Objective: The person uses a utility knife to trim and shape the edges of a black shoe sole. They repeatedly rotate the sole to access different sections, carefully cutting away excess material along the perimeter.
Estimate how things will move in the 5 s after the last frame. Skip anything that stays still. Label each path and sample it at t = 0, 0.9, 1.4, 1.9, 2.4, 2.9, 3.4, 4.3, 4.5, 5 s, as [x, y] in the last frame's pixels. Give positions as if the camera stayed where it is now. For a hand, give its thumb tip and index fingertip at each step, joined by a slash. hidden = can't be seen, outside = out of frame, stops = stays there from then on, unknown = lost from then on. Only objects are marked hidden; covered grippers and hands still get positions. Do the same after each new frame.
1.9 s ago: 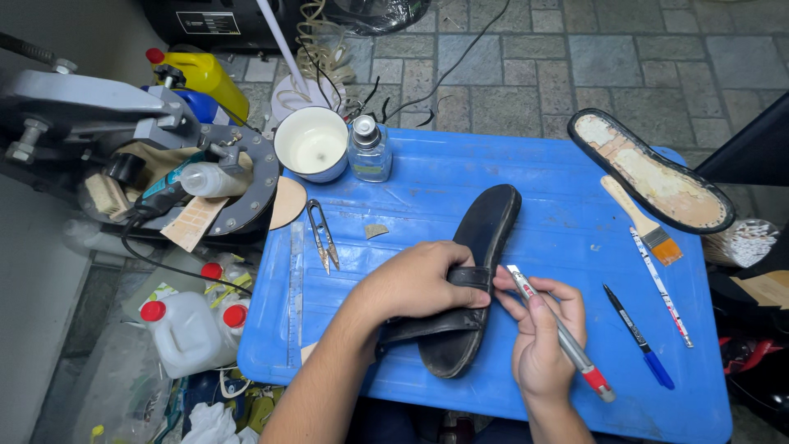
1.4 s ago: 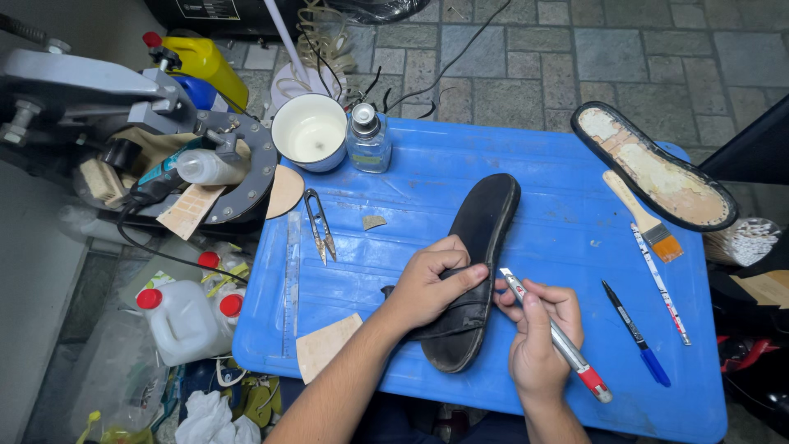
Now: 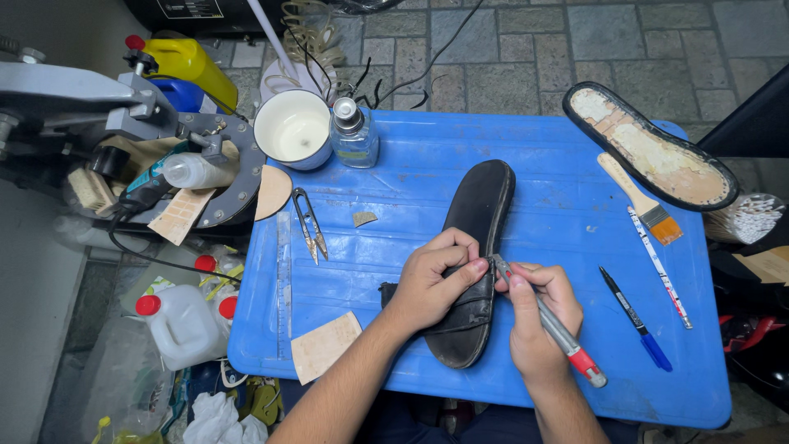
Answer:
gray and red utility knife: [550, 321] [541, 331] [535, 335] [544, 328] [539, 329] [535, 339] [536, 352] [527, 370] [526, 370] [521, 383]
right hand: [516, 278]/[513, 274] [511, 284]/[510, 281] [509, 286]/[511, 284] [514, 282]/[514, 278] [510, 284]/[511, 282] [511, 292]/[510, 292] [510, 301]/[510, 301] [507, 318]/[507, 315] [507, 320]/[507, 317] [504, 333]/[505, 329]

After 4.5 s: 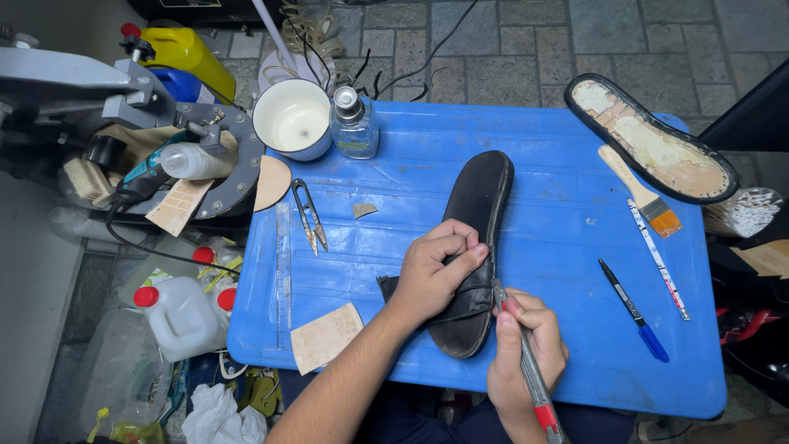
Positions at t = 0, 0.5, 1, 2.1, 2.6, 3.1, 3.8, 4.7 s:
gray and red utility knife: [528, 363] [522, 376] [525, 386] [538, 318] [540, 340] [535, 374] [521, 386] [560, 306]
right hand: [509, 313]/[509, 309] [505, 325]/[507, 322] [507, 339]/[508, 335] [509, 274]/[512, 272] [512, 293]/[514, 291] [509, 316]/[510, 318] [503, 333]/[507, 331] [525, 268]/[524, 264]

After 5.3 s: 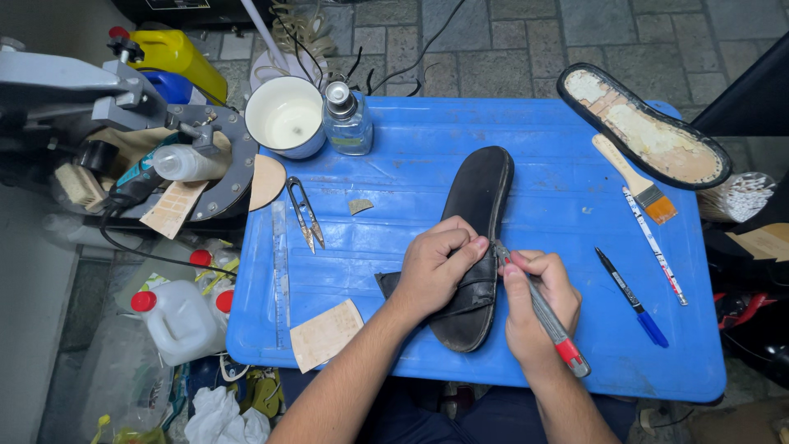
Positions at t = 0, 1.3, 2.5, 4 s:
black sandal with buckle strap: [470, 249] [468, 250] [472, 253] [463, 265]
gray and red utility knife: [541, 310] [565, 371] [548, 342] [526, 298]
left hand: [482, 242]/[472, 256] [482, 244]/[473, 257] [489, 249]/[473, 265] [469, 281]/[485, 273]
right hand: [509, 268]/[512, 266] [537, 327]/[533, 319] [518, 298]/[519, 296] [478, 302]/[499, 256]

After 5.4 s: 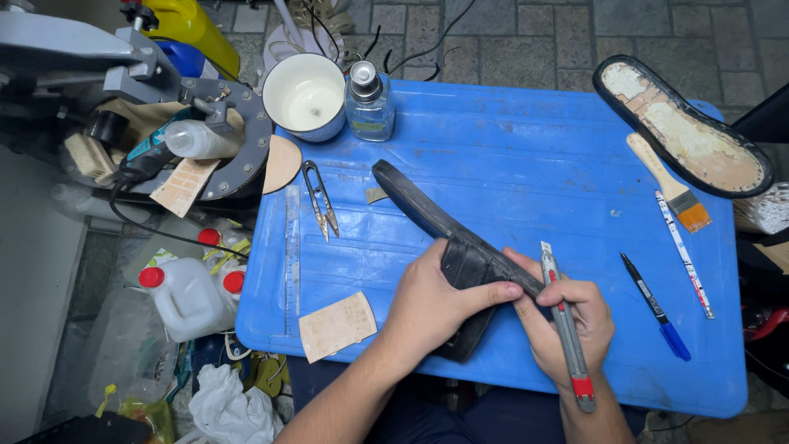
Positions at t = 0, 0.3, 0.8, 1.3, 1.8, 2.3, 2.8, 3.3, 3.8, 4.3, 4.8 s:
black sandal with buckle strap: [469, 257] [470, 257] [470, 256] [470, 255] [471, 252] [465, 261] [478, 257] [441, 253] [447, 259] stops
gray and red utility knife: [566, 327] [577, 329] [589, 317] [591, 315] [577, 319] [580, 321] [606, 311] [541, 312] [524, 319] [526, 325] [517, 330]
left hand: [507, 291]/[477, 268] [503, 303]/[504, 293] [503, 310]/[511, 292] [489, 321]/[495, 308] [487, 265]/[498, 289] [497, 296]/[506, 294] [506, 295]/[509, 297] [475, 248]/[459, 264] [459, 263]/[439, 281] [468, 265]/[452, 281] [468, 261]/[451, 278]
right hand: [514, 291]/[545, 290] [519, 295]/[547, 298] [529, 297]/[557, 294] [531, 300]/[559, 296] [523, 294]/[551, 291] [525, 293]/[547, 296] [555, 308]/[561, 280] [520, 284]/[512, 263] [499, 294]/[499, 270] [505, 294]/[502, 281] [497, 298]/[496, 291]

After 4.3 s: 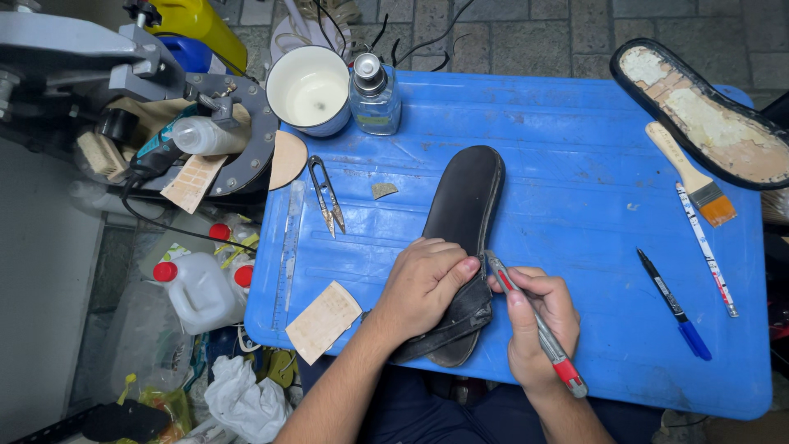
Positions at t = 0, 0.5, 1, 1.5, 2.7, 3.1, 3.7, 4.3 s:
black sandal with buckle strap: [457, 257] [457, 254] [458, 256] [460, 255] [458, 258] [460, 256] [457, 256] [497, 282]
gray and red utility knife: [536, 324] [527, 329] [517, 337] [547, 346] [530, 343] [527, 325] [526, 362] [562, 279]
left hand: [475, 263]/[459, 278] [476, 258]/[458, 275] [477, 259]/[458, 278] [478, 259]/[461, 276] [475, 260]/[456, 277] [475, 261]/[456, 279] [473, 258]/[456, 275] [487, 278]/[482, 291]
right hand: [515, 292]/[511, 278] [506, 296]/[505, 288] [501, 300]/[505, 296] [531, 312]/[529, 304] [514, 309]/[514, 302] [507, 295]/[505, 288] [502, 323]/[503, 321] [535, 259]/[542, 253]

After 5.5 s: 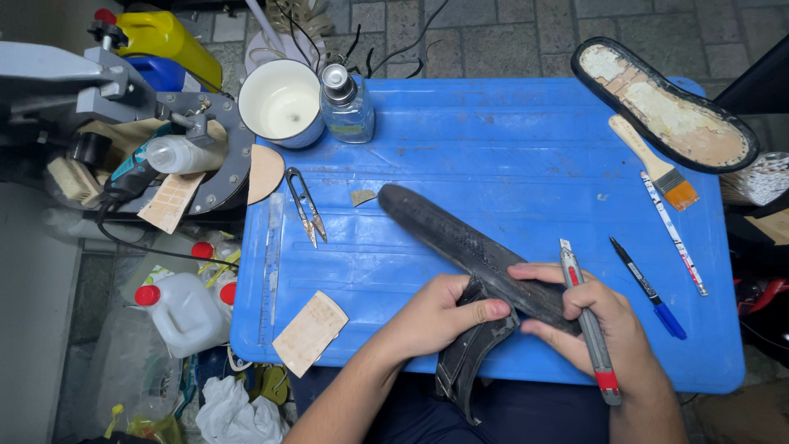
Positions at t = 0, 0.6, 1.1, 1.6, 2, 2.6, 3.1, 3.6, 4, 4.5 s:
black sandal with buckle strap: [483, 274] [430, 254] [467, 243] [475, 218] [479, 218] [481, 221] [481, 222] [481, 219] [479, 218] [490, 229]
gray and red utility knife: [588, 322] [552, 305] [551, 302] [570, 279] [559, 280] [547, 289] [552, 318] [554, 286] [540, 328] [567, 317]
left hand: [506, 307]/[513, 304] [462, 249]/[449, 267] [461, 223]/[470, 246] [496, 213]/[484, 226] [495, 216]/[480, 228] [496, 217]/[477, 230] [493, 217]/[471, 232] [488, 212]/[467, 229] [486, 208]/[463, 227] [473, 208]/[494, 221]
right hand: [525, 326]/[569, 310] [519, 286]/[519, 265] [525, 278]/[531, 260] [543, 251]/[547, 236] [527, 252]/[530, 239] [517, 260]/[522, 250] [518, 285]/[519, 282] [522, 253]/[525, 245] [510, 290]/[517, 282] [517, 283]/[548, 286]

